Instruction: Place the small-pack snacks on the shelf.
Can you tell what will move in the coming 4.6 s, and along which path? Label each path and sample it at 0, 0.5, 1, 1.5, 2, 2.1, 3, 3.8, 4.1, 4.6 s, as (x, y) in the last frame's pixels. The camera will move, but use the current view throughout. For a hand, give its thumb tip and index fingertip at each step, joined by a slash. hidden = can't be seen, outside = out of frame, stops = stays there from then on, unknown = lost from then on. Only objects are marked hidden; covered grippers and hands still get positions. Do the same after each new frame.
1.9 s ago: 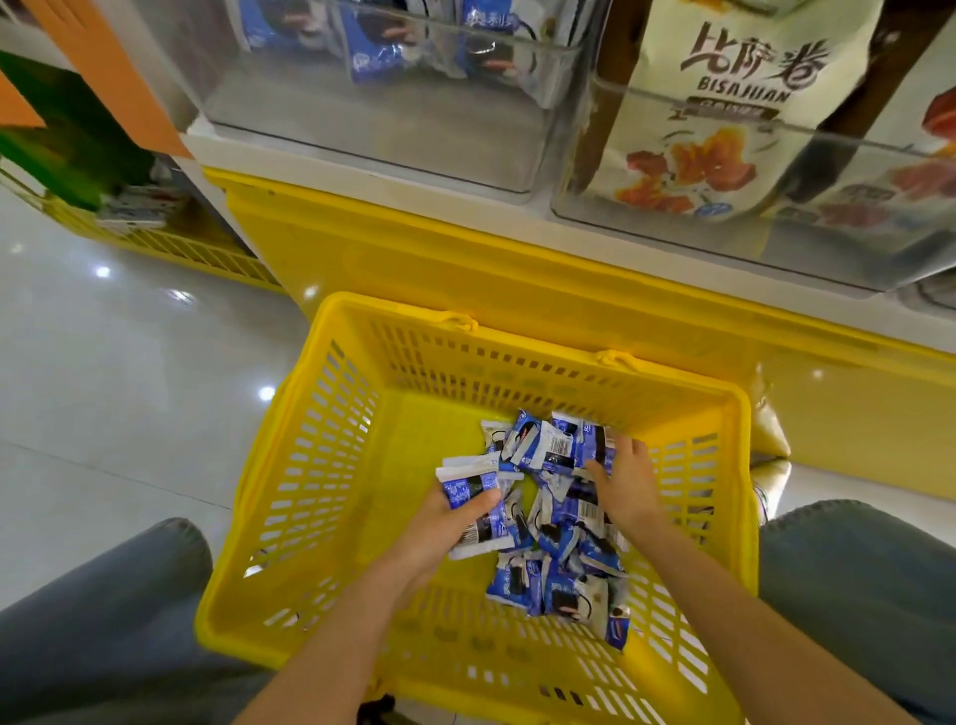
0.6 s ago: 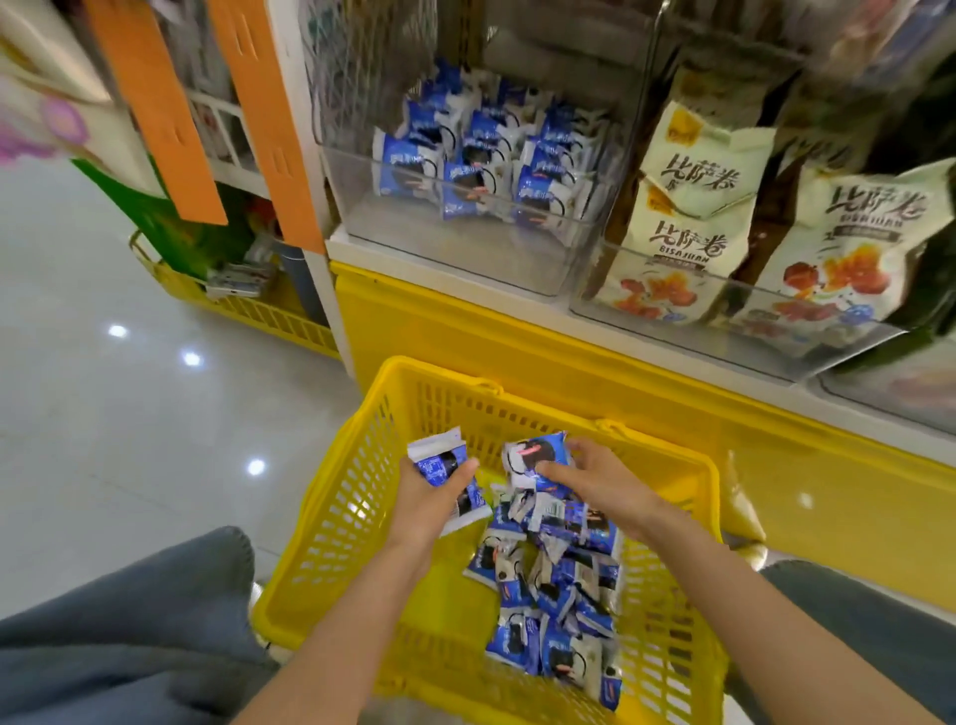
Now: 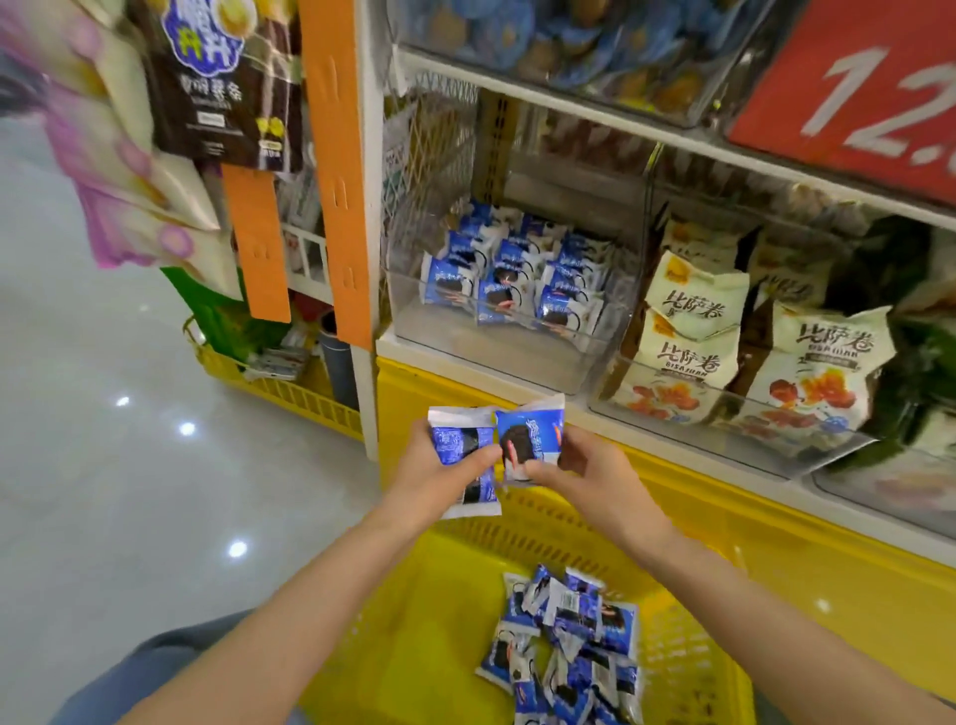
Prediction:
blue and white cookie packet: (530, 438) (471, 250) (443, 269) stops
blue and white cookie packet: (462, 419) (388, 329) (390, 318) (427, 322) (488, 283) (485, 296) (452, 307) (436, 310) stops
blue and white cookie packet: (466, 463) (405, 362) (398, 347) (399, 340) (414, 354) (426, 354) (395, 335) (434, 327) (468, 307) (458, 321)
left hand: (496, 447)/(468, 417) (395, 316)/(386, 308) (381, 299)/(366, 299) (385, 292)/(388, 288) (406, 306)/(402, 307) (419, 296)/(420, 304) (351, 279)/(356, 286) (408, 287)/(417, 273) (416, 287)/(445, 291) (440, 302)/(439, 284)
right hand: (515, 464)/(520, 433) (478, 255)/(492, 234) (446, 292)/(454, 272) (435, 239)/(432, 239) (461, 276)/(480, 263) (455, 294)/(486, 264) (435, 274)/(439, 279) (418, 311)/(417, 290) (456, 318)/(449, 278) (464, 311)/(461, 266)

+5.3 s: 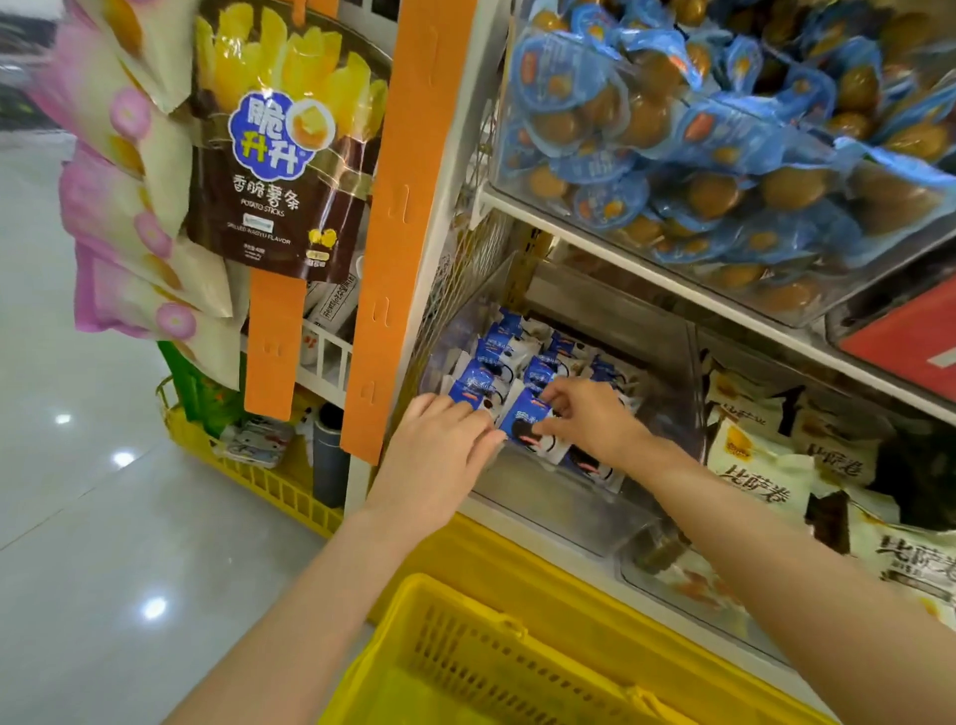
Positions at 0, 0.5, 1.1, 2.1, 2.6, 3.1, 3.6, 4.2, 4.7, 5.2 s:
blue and white cookie packet: (533, 420) (531, 432) (528, 443) stops
left hand: (501, 429)/(494, 427) (498, 425)/(497, 423) (502, 445)/(504, 414) (369, 654)/(358, 666) (363, 663)/(355, 631) outside outside outside outside outside/(559, 716)
right hand: (531, 426)/(537, 400) (540, 441)/(535, 418) (568, 443)/(558, 433) outside outside outside outside outside outside outside

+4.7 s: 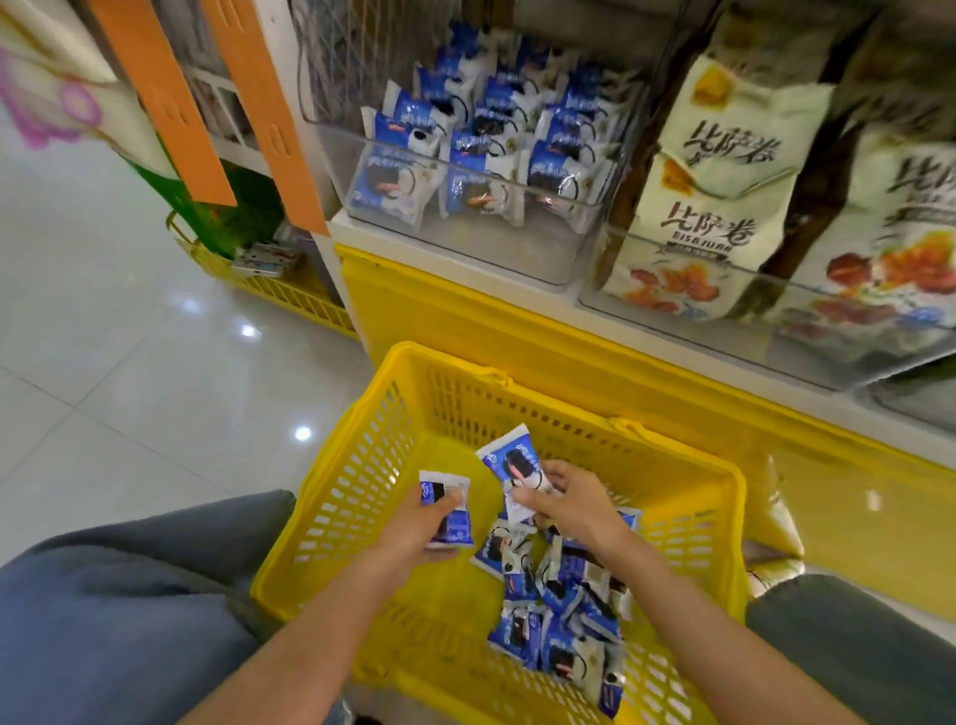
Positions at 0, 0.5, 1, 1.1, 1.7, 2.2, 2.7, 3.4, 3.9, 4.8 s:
blue and white cookie packet: (445, 510) (466, 448) (408, 314) (383, 281) (323, 213) (323, 213) (334, 250) (420, 314) (565, 113) (558, 198)
blue and white cookie packet: (517, 466) (520, 463) (462, 258) (464, 131) (470, 179) (480, 200) stops
left hand: (467, 488)/(455, 487) (490, 425)/(490, 414) (412, 295)/(427, 281) (383, 268)/(396, 251) (318, 200)/(325, 175) (318, 218)/(322, 178) (341, 236)/(392, 264) (442, 335)/(423, 275) (455, 135)/(449, 97) (428, 157)/(445, 143)
right hand: (508, 492)/(520, 470) (512, 521)/(513, 451) (486, 275)/(492, 239) (486, 150)/(499, 117) (481, 195)/(485, 163) (419, 50)/(425, 64) (360, 278)/(358, 275) (408, 316)/(410, 277) (560, 113)/(578, 60) (465, 197)/(481, 164)

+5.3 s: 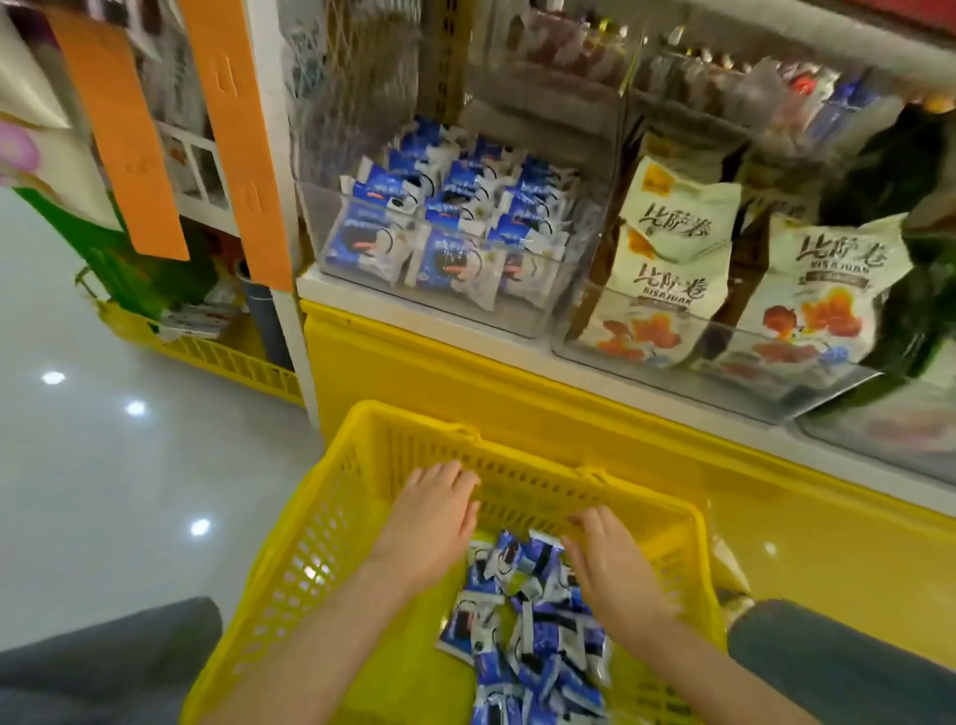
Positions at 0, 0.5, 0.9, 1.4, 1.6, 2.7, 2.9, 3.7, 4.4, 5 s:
blue and white cookie packet: hidden (545, 631) (549, 619) (504, 571) (501, 542) (376, 184) (368, 228) (359, 237) stops
blue and white cookie packet: (468, 623) (479, 618) (479, 622) (469, 585) (464, 555) (294, 313) (262, 300) (372, 261) (512, 288) (511, 290)
left hand: (484, 492)/(487, 470) (488, 652)/(484, 649) (499, 654)/(485, 644) (476, 562)/(492, 567) (482, 534)/(469, 527) (323, 289)/(321, 283) (289, 276)/(285, 264) (370, 263)/(367, 235) (427, 203)/(437, 212) (445, 292)/(450, 260)
right hand: (561, 529)/(562, 510) (536, 645)/(551, 600) (550, 605)/(558, 591) (515, 543)/(523, 540) (499, 536)/(492, 519) (381, 191)/(394, 156) (359, 191)/(373, 202) (389, 277)/(380, 237) (522, 266)/(515, 264) (526, 342)/(522, 303)

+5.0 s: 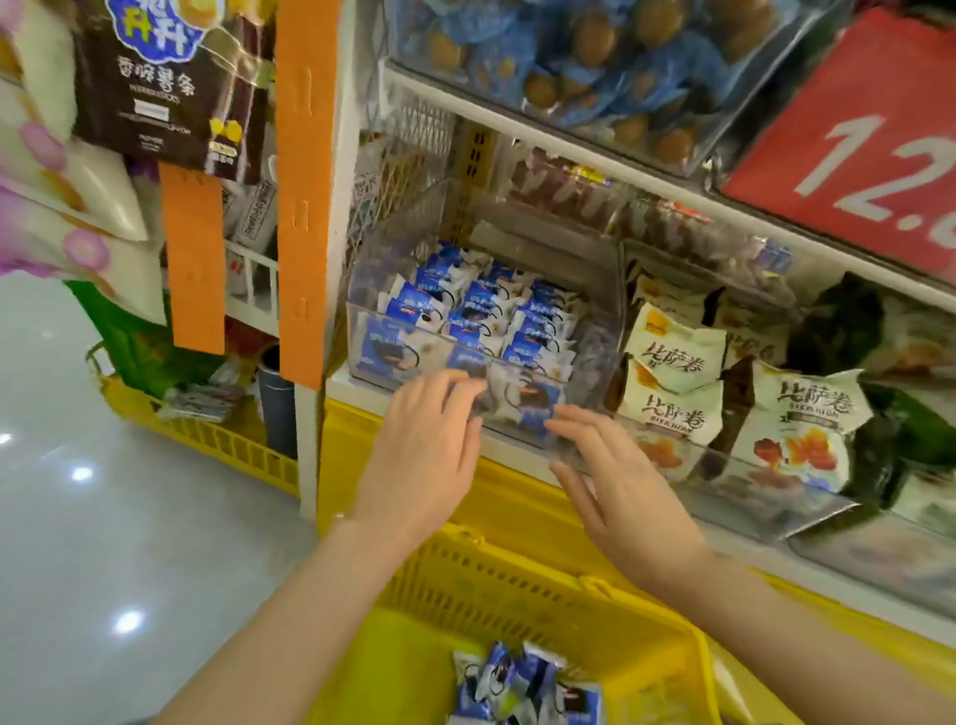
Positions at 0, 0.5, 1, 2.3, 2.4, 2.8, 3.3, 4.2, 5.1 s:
blue and white cookie packet: hidden outside outside (567, 612) (565, 588) (538, 302) (469, 237) (461, 220) (467, 240)
blue and white cookie packet: outside outside outside (516, 565) (520, 539) (418, 381) (344, 336) (340, 330) (346, 321)
left hand: (477, 412)/(480, 381) (462, 698)/(459, 679) outside (531, 552)/(524, 540) (530, 526)/(521, 518) (429, 370)/(416, 346) (362, 333)/(355, 312) (355, 332)/(344, 308) (363, 322)/(345, 293)
right hand: (548, 462)/(543, 424) outside outside (559, 626)/(557, 584) (559, 601)/(551, 570) (551, 305)/(550, 281) (466, 233)/(476, 242) (456, 215)/(470, 209) (470, 248)/(490, 242)

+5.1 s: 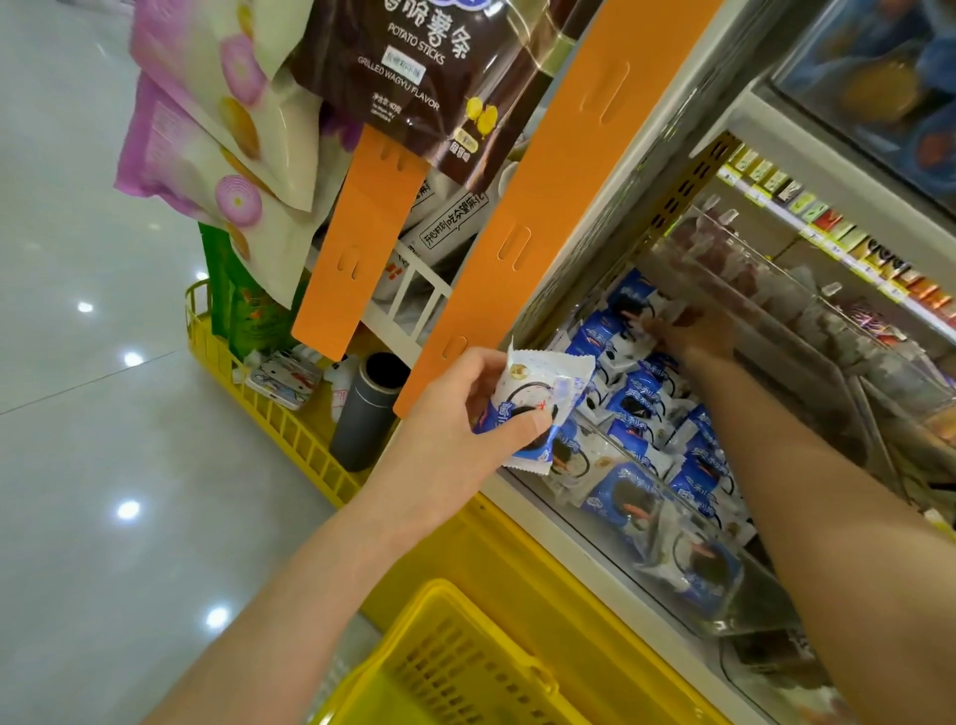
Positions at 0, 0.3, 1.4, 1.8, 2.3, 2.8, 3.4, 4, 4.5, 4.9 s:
blue and white cookie packet: (639, 303) (640, 302) (732, 349) hidden hidden hidden hidden hidden hidden hidden
blue and white cookie packet: (533, 408) (536, 409) (741, 478) (658, 308) (640, 303) (641, 311) stops
left hand: (550, 412)/(535, 363) (551, 411)/(540, 369) (722, 480)/(724, 419) (628, 433)/(613, 436) (615, 431)/(599, 437) (620, 499)/(627, 424) (349, 703)/(339, 657) (347, 691)/(323, 715) (339, 699)/(328, 690) outside
right hand: (642, 315)/(663, 314) (655, 306)/(696, 297) (728, 493)/(729, 472) (660, 316)/(690, 308) (633, 317)/(665, 286) (701, 561)/(710, 469) outside outside outside outside

